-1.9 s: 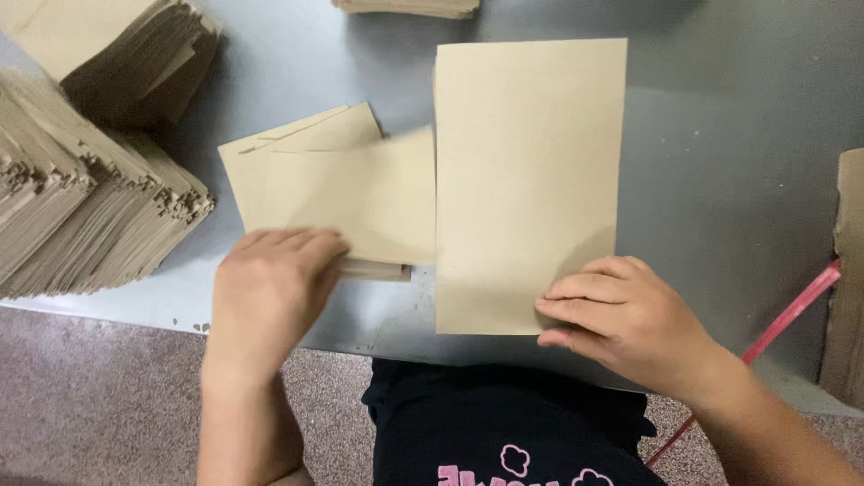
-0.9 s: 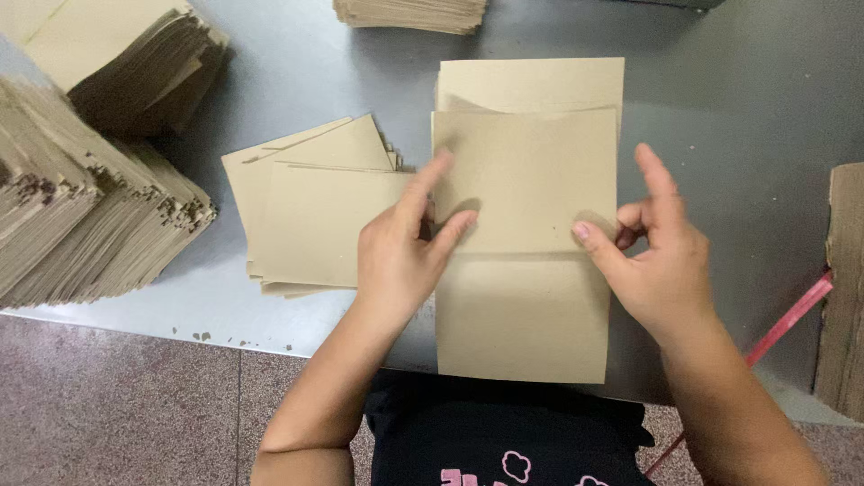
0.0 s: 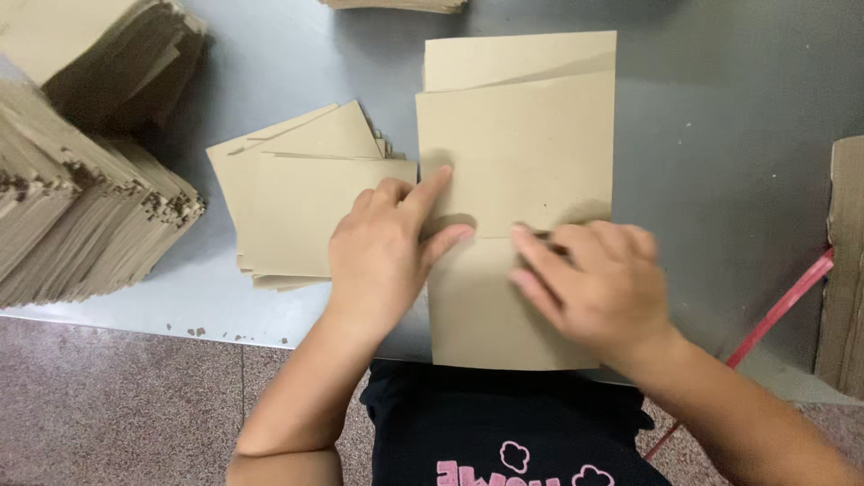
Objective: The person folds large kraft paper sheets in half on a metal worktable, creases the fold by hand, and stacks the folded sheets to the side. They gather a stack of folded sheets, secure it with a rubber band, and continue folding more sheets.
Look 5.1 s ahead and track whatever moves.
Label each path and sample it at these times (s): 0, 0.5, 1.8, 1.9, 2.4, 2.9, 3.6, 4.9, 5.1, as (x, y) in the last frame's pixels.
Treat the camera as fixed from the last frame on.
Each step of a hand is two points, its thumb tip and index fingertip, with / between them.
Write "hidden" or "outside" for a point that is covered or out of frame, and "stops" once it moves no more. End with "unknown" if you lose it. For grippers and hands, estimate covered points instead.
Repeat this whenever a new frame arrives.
kraft paper sheet: (516, 159) (515, 150) (330, 217) stops
kraft paper sheet: (486, 304) (518, 268) (520, 178) stops
left hand: (466, 234)/(441, 172) (466, 235)/(486, 193) (483, 343)/(487, 317) (483, 346)/(481, 317) (470, 330)/(475, 318) (478, 337)/(478, 310) (464, 355)/(486, 293) (461, 343)/(463, 327) (465, 340)/(470, 319)
right hand: (519, 280)/(521, 237) (547, 366)/(530, 324) (538, 339)/(535, 295) (540, 339)/(535, 297) (546, 332)/(537, 295) (549, 333)/(537, 287) (553, 334)/(545, 286) (542, 353)/(529, 293) (539, 336)/(524, 304)

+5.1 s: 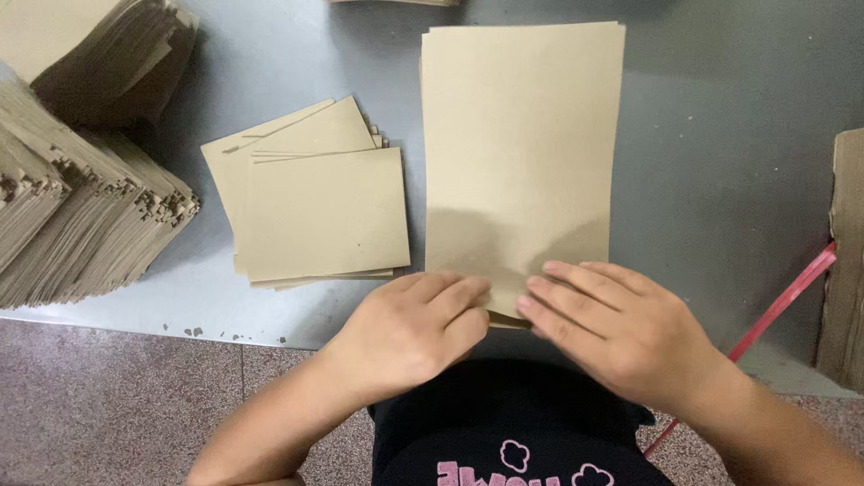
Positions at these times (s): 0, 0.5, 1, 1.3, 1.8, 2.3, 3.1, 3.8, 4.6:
kraft paper sheet: (518, 175) (522, 179) (523, 215) (518, 211) (513, 176) (512, 175) (297, 206) stops
kraft paper sheet: hidden hidden (521, 55) (521, 55) (521, 55) (521, 55) (518, 176) (518, 166) (505, 139)
left hand: (465, 338)/(469, 316) (425, 301)/(463, 251) (462, 293)/(464, 261) (467, 295)/(467, 257) (468, 228)/(452, 185) (471, 267)/(482, 222) (420, 319)/(421, 266) (463, 208)/(399, 121) (476, 230)/(443, 165)
right hand: (539, 333)/(524, 301) (555, 326)/(538, 309) (587, 290)/(580, 260) (596, 253)/(599, 218) (585, 221)/(592, 196) (593, 305)/(615, 252) (549, 330)/(547, 317) (583, 214)/(629, 140) (489, 266)/(495, 220)

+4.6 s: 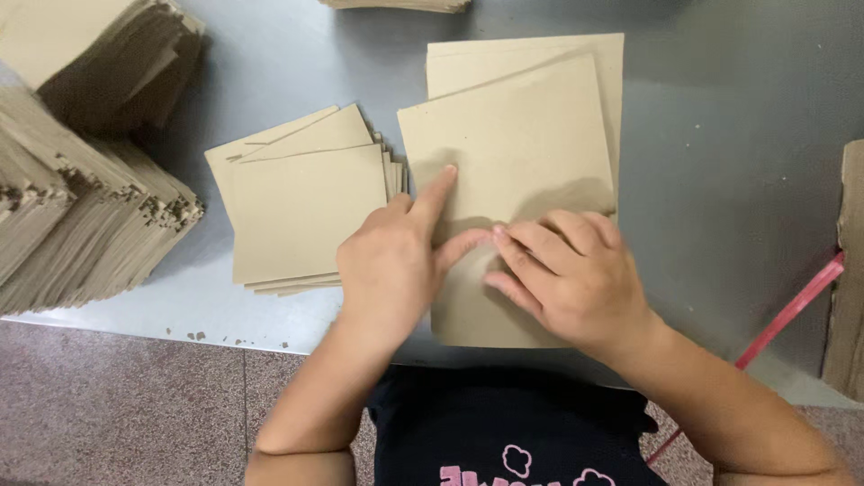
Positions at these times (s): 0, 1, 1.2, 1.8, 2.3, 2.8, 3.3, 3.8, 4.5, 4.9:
kraft paper sheet: (510, 149) (462, 167) (314, 217) (318, 213) (318, 213) (318, 213) (318, 213) (318, 213) hidden hidden
kraft paper sheet: (475, 300) (562, 206) (526, 186) (527, 186) (528, 213) (534, 165) (537, 159) (533, 161) (295, 200) (295, 200)
kraft paper sheet: hidden hidden hidden hidden (526, 344) (526, 344) (526, 344) (526, 344) (527, 195) (527, 183)
left hand: (480, 237)/(447, 171) (405, 239)/(415, 212) (312, 284)/(313, 258) (487, 343)/(486, 321) (467, 313)/(468, 290) (469, 181)/(458, 143) (496, 234)/(462, 164) (476, 249)/(492, 215) (475, 389)/(463, 344) (483, 341)/(474, 329)
right hand: (492, 273)/(499, 228) (547, 341)/(544, 321) (548, 342)/(547, 327) (554, 341)/(549, 323) (597, 335)/(598, 321) (597, 203)/(663, 131) (510, 271)/(515, 238) (562, 378)/(551, 337) (562, 352)/(550, 323) (542, 345)/(536, 316)

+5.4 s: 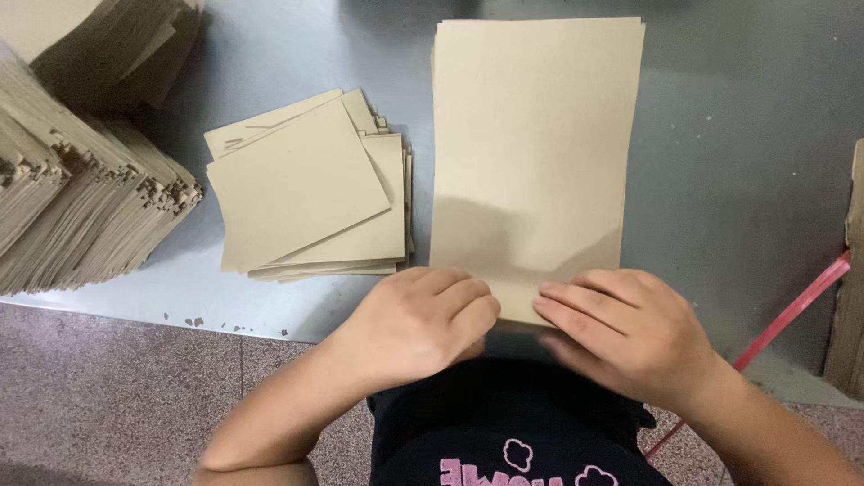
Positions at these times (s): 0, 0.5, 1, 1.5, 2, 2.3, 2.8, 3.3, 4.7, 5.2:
kraft paper sheet: (532, 173) (529, 177) (527, 174) (527, 174) (311, 192) (318, 195) stops
kraft paper sheet: hidden (515, 311) (515, 311) (515, 311) (513, 222) (532, 185) (532, 176) (533, 172) (537, 188) (536, 189)
left hand: (476, 331)/(483, 309) (463, 232)/(426, 157) (476, 219)/(453, 183) (464, 268)/(473, 209) (305, 261)/(308, 243) (437, 345)/(440, 292) (464, 339)/(476, 320) (479, 331)/(463, 315) (484, 259)/(467, 199) (488, 275)/(494, 238)
right hand: (552, 337)/(548, 305) (602, 232)/(640, 160) (595, 228)/(598, 201) (597, 304)/(609, 272) (572, 345)/(554, 321) (565, 320)/(542, 287) (546, 335)/(544, 301) (555, 332)/(546, 301) (507, 303)/(508, 265) (574, 317)/(588, 293)

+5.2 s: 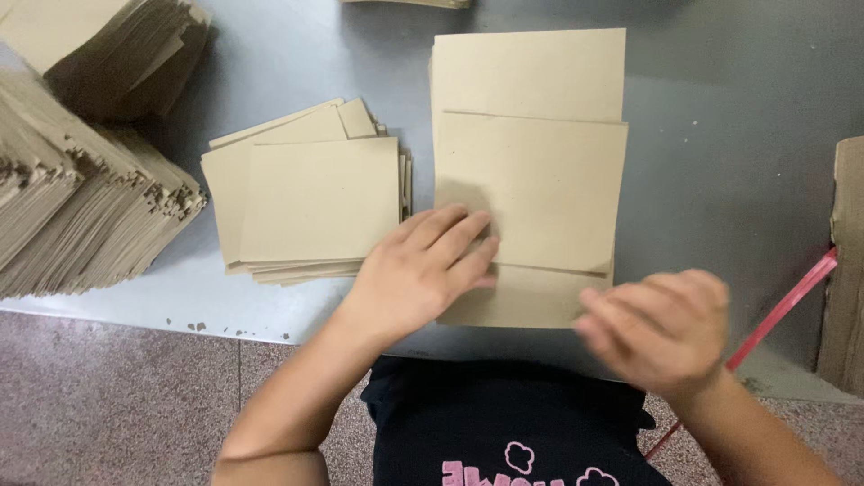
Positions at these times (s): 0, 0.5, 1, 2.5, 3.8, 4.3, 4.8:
kraft paper sheet: (531, 192) (330, 210) (324, 207) stops
kraft paper sheet: (529, 74) (525, 175) (521, 229) (529, 176) (516, 196) (523, 195) (418, 169)
left hand: (486, 277)/(491, 240) (312, 269)/(312, 257) (450, 278)/(474, 256) (464, 329)/(483, 299) (462, 251)/(426, 171) (468, 274)/(448, 212) (353, 326)/(328, 297)
right hand: (571, 318)/(584, 293) (545, 327)/(541, 309) (585, 381)/(569, 311) (561, 334)/(543, 299) (584, 234)/(601, 182) (580, 283)/(573, 258) (447, 243)/(432, 228)

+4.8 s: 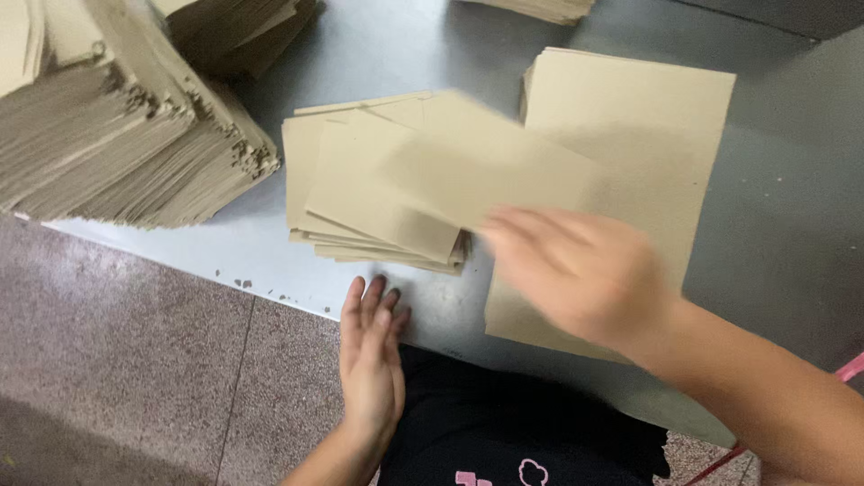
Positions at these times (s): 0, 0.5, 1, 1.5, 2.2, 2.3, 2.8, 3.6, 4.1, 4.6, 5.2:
kraft paper sheet: (489, 173) (415, 158) hidden hidden hidden hidden hidden hidden hidden hidden hidden
stack of folded kraft sheets: (371, 185) (408, 143) (388, 140) (391, 140) (397, 250) (417, 240) (414, 230) (417, 221) (404, 231) (400, 216) (356, 232)
left hand: (381, 314)/(359, 281) (384, 199)/(359, 193) (379, 193)/(346, 152) (382, 204)/(358, 148) (418, 313)/(275, 280) (422, 296)/(300, 240) (425, 280)/(292, 223) (393, 264)/(348, 249) (429, 273)/(301, 234) (410, 236)/(367, 209) (352, 263)/(317, 224)
right hand: (508, 251)/(497, 233) (441, 255)/(422, 245) (430, 180)/(443, 89) (429, 161)/(493, 36) (474, 251)/(459, 142) (471, 254)/(472, 120) (469, 201)/(467, 100) (465, 174)/(466, 120) (450, 194)/(455, 169) (428, 245)/(441, 149) (502, 143)/(502, 132)

